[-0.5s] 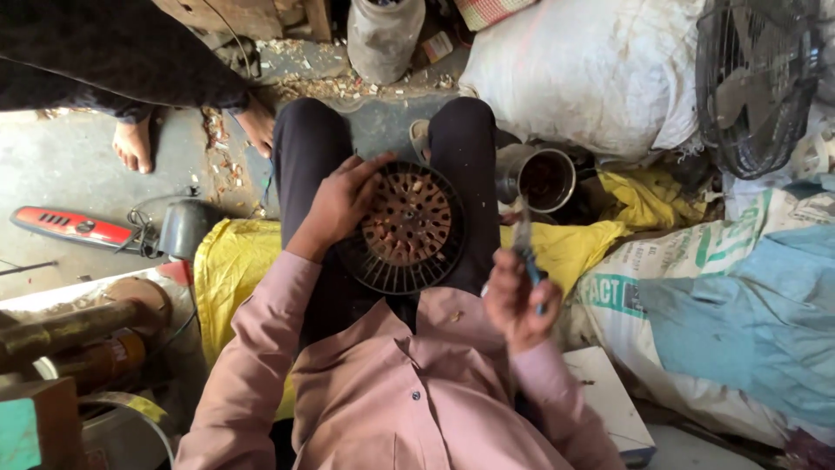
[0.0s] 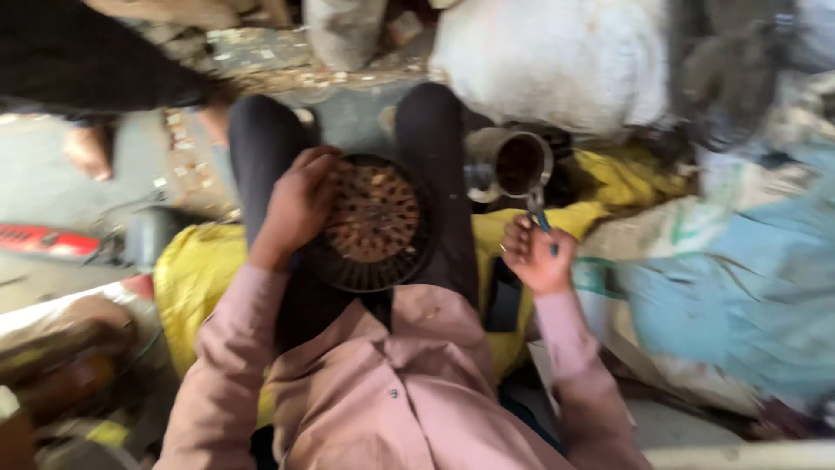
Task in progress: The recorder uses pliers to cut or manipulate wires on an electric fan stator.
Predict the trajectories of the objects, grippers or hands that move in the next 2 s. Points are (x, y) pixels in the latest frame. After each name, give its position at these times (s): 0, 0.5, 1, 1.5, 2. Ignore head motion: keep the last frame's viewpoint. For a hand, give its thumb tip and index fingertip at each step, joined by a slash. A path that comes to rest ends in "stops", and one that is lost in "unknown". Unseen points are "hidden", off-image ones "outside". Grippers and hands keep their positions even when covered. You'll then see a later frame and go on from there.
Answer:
blue-handled pliers: (539, 215) (433, 290) (419, 278) (414, 270) (411, 255)
left hand: (331, 175)/(340, 160) (367, 161)/(367, 144) (369, 160)/(371, 145) (365, 157)/(366, 143) (362, 154)/(364, 144)
right hand: (550, 239)/(532, 229) (469, 331)/(443, 313) (433, 322)/(416, 298) (422, 310)/(415, 291) (423, 289)/(428, 267)

